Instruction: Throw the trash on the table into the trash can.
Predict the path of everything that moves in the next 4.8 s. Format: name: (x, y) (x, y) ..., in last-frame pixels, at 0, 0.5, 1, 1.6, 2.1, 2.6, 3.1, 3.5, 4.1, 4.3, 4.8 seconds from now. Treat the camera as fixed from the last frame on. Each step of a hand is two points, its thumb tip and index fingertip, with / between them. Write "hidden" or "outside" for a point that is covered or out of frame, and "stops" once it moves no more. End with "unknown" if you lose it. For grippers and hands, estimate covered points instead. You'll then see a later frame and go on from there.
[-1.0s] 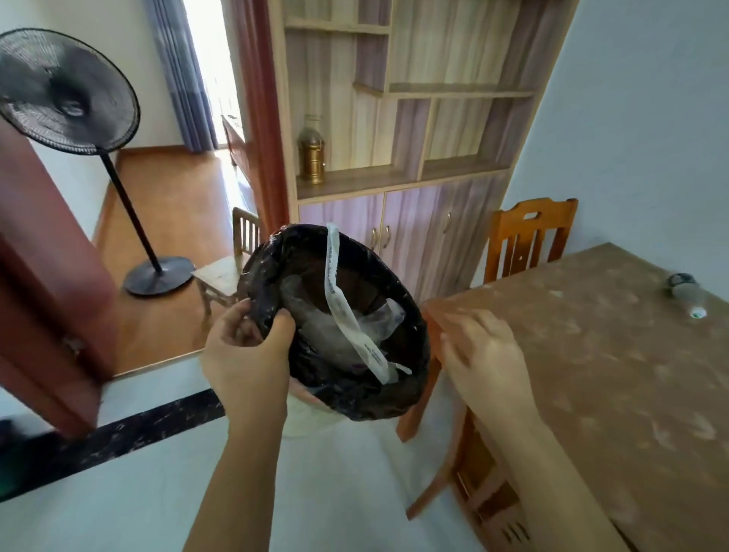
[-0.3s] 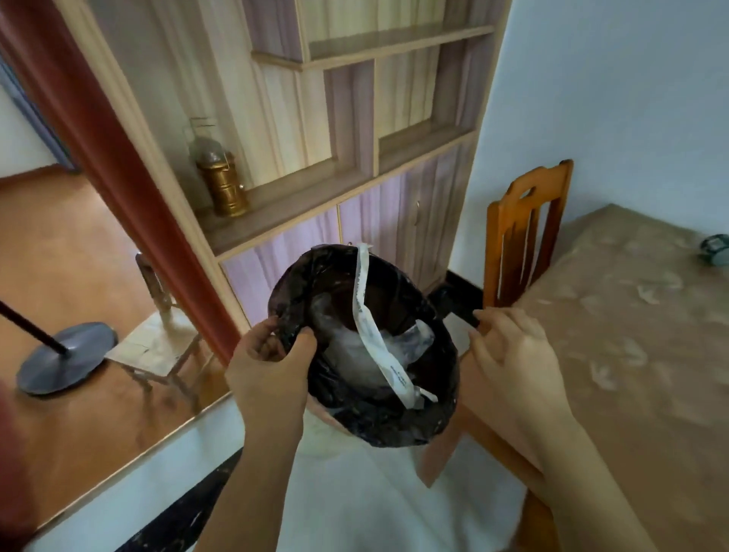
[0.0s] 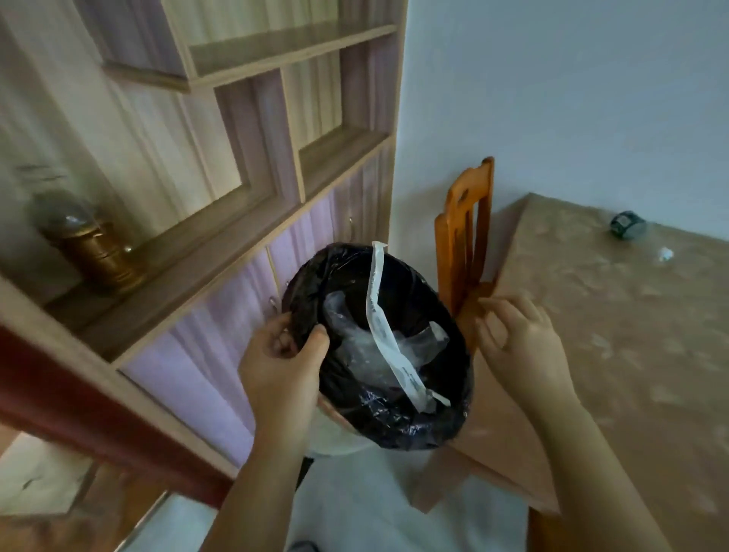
small trash can with black liner: (376, 347) (437, 235) (534, 186) (576, 141) (609, 146) (612, 156) (607, 151) (599, 152) (580, 145) stops
clear plastic bottle with green label: (636, 232) (636, 232) (636, 232) (636, 232) (636, 232) (636, 232) (644, 222) (667, 184) (601, 154) (593, 152) (589, 163)
left hand: (316, 325)/(309, 313) (406, 204)/(410, 196) (516, 155)/(518, 154) (566, 122)/(571, 117) (603, 126)/(605, 120) (603, 133)/(601, 127) (595, 129)/(597, 120) (589, 130)/(591, 123) (570, 123)/(572, 118) (571, 121)/(574, 119) (569, 130)/(574, 119)
right hand: (480, 322)/(480, 305) (541, 270)/(555, 257) (594, 257)/(610, 251) (607, 222)/(621, 221) (650, 233)/(662, 233) (651, 254)/(671, 252) (639, 250)/(647, 250) (659, 220)/(673, 213) (632, 176)/(641, 169) (616, 165)/(625, 160) (623, 168)/(643, 164)

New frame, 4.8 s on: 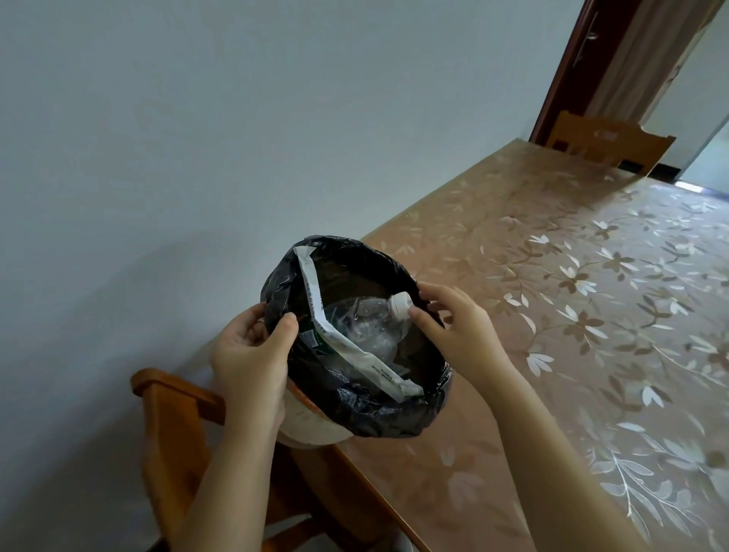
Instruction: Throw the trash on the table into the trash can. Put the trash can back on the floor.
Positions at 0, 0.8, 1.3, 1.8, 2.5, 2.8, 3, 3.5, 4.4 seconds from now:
small trash can with black liner: (354, 339) (649, 536) hidden hidden outside outside outside outside outside
clear plastic bottle with green label: (359, 326) (679, 495) hidden hidden outside outside outside outside outside
left hand: (288, 312)/(285, 302) (556, 448)/(557, 434) unknown
right hand: (411, 307)/(412, 281) outside unknown

